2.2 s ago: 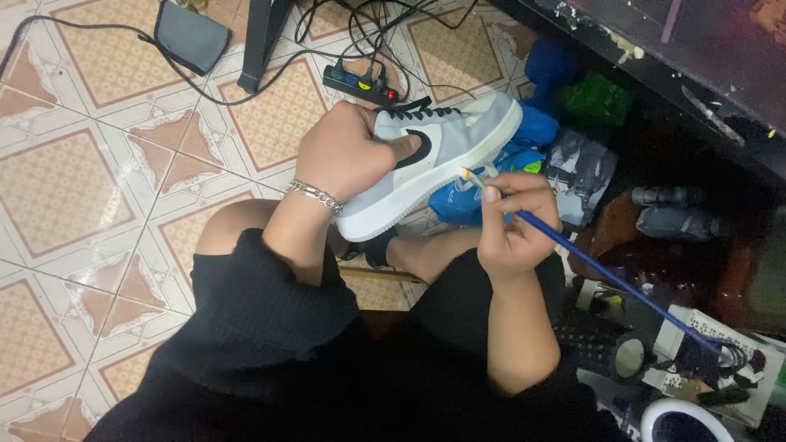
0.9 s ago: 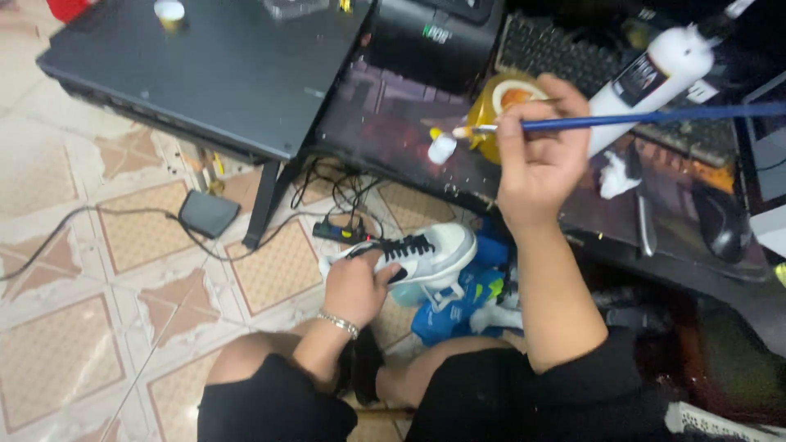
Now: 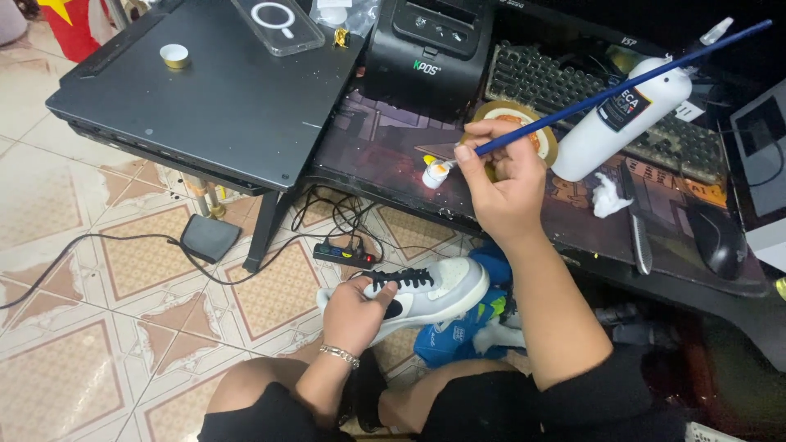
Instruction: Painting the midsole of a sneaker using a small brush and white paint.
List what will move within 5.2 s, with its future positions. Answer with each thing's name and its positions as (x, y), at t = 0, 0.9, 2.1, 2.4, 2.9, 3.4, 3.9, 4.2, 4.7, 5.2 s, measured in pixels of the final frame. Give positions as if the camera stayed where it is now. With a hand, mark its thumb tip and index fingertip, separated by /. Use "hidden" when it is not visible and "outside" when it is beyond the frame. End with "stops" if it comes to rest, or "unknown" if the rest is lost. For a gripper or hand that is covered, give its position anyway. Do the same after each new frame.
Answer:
white and grey sneaker: (411, 300) (403, 298) (393, 288) stops
blue-handled paintbrush: (602, 97) (587, 324) (495, 367) (493, 368) (486, 371) (491, 368) (486, 372) (491, 372) (496, 372) (499, 372)
left hand: (389, 287)/(383, 306) (392, 280)/(364, 266) (379, 273)/(356, 274) stops
right hand: (463, 143)/(469, 128) (517, 277)/(531, 290) (424, 313)/(435, 334) (421, 312)/(429, 332) (412, 319)/(423, 338) (423, 312)/(431, 330) (415, 317)/(423, 339) (416, 317)/(426, 338) (430, 311)/(437, 332) (435, 311)/(440, 331)

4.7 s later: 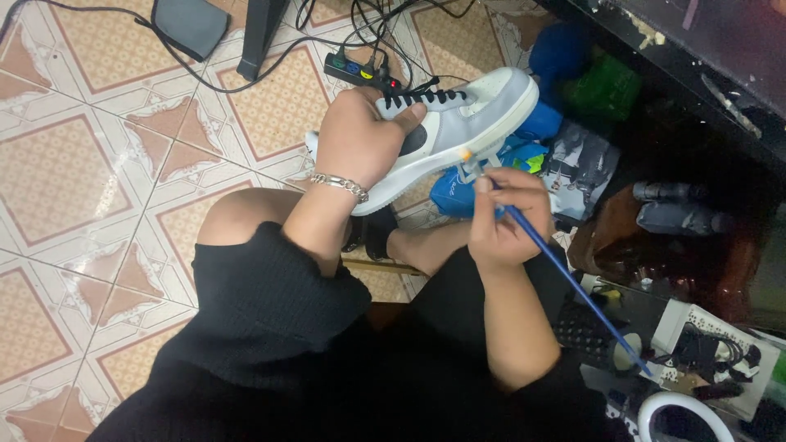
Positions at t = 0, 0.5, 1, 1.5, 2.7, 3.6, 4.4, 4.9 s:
blue-handled paintbrush: (558, 263) (564, 265) (561, 268) (575, 266) (571, 271) (569, 273) (588, 264) (565, 270)
left hand: (413, 105)/(378, 99) (415, 111)/(380, 103) (413, 111)/(377, 101) (413, 113)/(378, 105) (412, 116)/(376, 106) (416, 116)/(379, 104) stops
right hand: (485, 173)/(488, 201) (494, 175)/(494, 201) (488, 174)/(488, 206) (508, 171)/(506, 200) (496, 178)/(491, 205) (492, 177)/(492, 208) (514, 170)/(512, 199) (489, 180)/(487, 210)

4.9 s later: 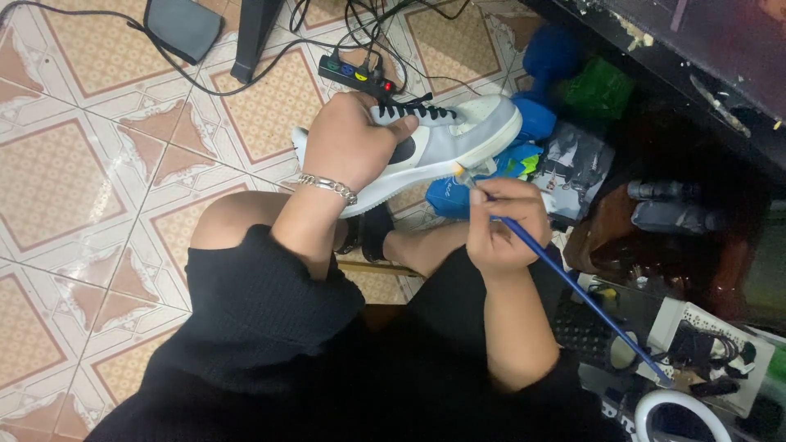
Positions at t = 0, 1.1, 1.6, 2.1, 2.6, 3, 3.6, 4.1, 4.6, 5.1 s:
white and grey sneaker: (416, 149) (415, 165) (417, 140) (425, 153) (424, 153) (415, 148) stops
blue-handled paintbrush: (560, 271) outside outside outside outside (588, 301) (576, 290) (560, 285) stops
left hand: (411, 125)/(375, 112) (425, 111)/(383, 149) (417, 97)/(373, 118) (422, 119)/(383, 139) (437, 117)/(360, 133) (423, 120)/(380, 116) (422, 117)/(368, 112) (420, 118)/(368, 112) (417, 116)/(372, 122) (417, 117)/(372, 123)
right hand: (484, 182)/(482, 212) outside outside outside outside (503, 210)/(514, 247) (503, 195)/(505, 220) (477, 197)/(485, 224) (488, 192)/(492, 218) (483, 197)/(488, 223)

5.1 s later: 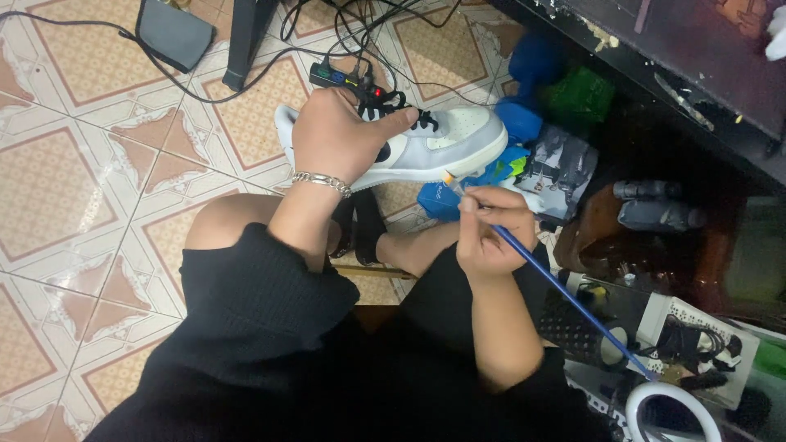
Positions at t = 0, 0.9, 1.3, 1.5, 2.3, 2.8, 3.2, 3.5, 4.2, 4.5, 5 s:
blue-handled paintbrush: (548, 276) (569, 274) (565, 281) (529, 298) (522, 305) (551, 295) (565, 299) (514, 313) (542, 302) (517, 309) (525, 307)
right hand: (469, 191)/(474, 217) (498, 186)/(500, 211) (487, 187)/(489, 212) (453, 197)/(459, 228) (453, 199)/(457, 227) (487, 187)/(485, 213) (499, 183)/(494, 207) (452, 200)/(454, 229) (477, 187)/(477, 212) (457, 199)/(458, 229) (446, 201)/(452, 232)

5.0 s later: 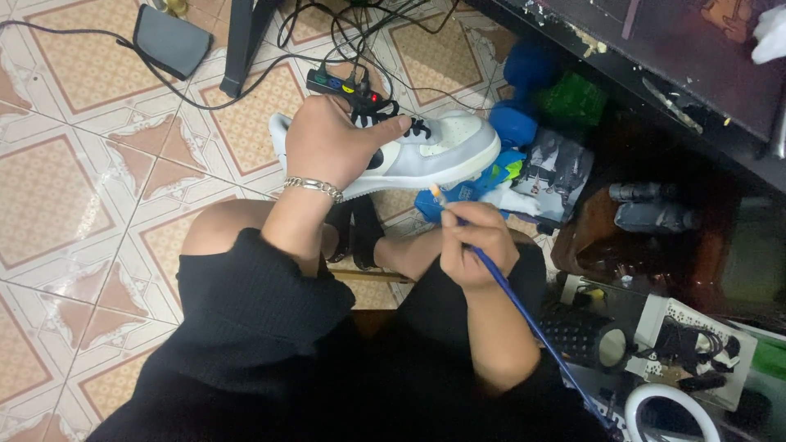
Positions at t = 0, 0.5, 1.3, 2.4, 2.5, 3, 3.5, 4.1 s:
white and grey sneaker: (392, 152) (389, 150) (370, 127) (411, 169) (413, 169) (405, 161) stops
blue-handled paintbrush: (521, 309) (584, 285) outside outside outside outside outside outside
left hand: (397, 126)/(355, 126) (403, 123)/(347, 115) (382, 124)/(357, 124) (422, 155)/(382, 146) (423, 156)/(382, 150) (429, 152)/(382, 146) (421, 148)/(359, 124) (425, 151)/(364, 125)
right hand: (442, 205)/(448, 235) (519, 191)/(528, 218) outside outside outside (772, 64)/outside outside outside

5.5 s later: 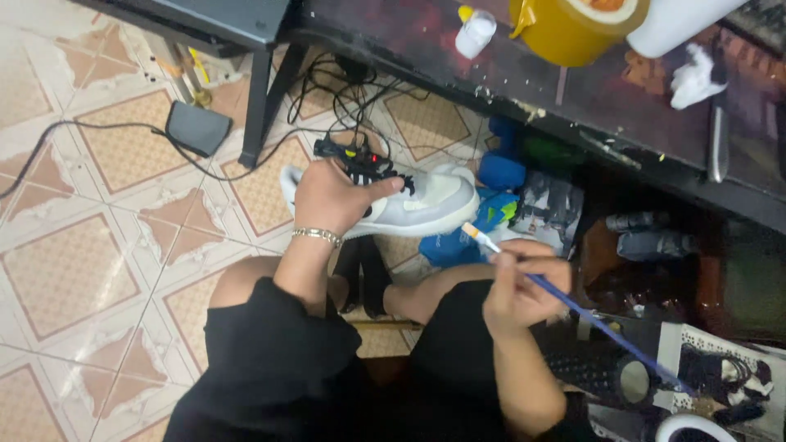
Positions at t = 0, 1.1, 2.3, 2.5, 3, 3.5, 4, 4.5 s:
blue-handled paintbrush: (577, 309) (538, 307) (535, 309) (547, 301) (549, 306) (541, 310) (555, 329) (541, 336)
left hand: (396, 187)/(362, 186) (393, 184)/(349, 184) stops
right hand: (500, 246)/(518, 270) (468, 238)/(478, 260) (455, 239)/(467, 260) (477, 227)/(483, 247) (470, 232)/(477, 255) (461, 235)/(467, 256) (479, 234)/(480, 254) (452, 246)/(459, 271)

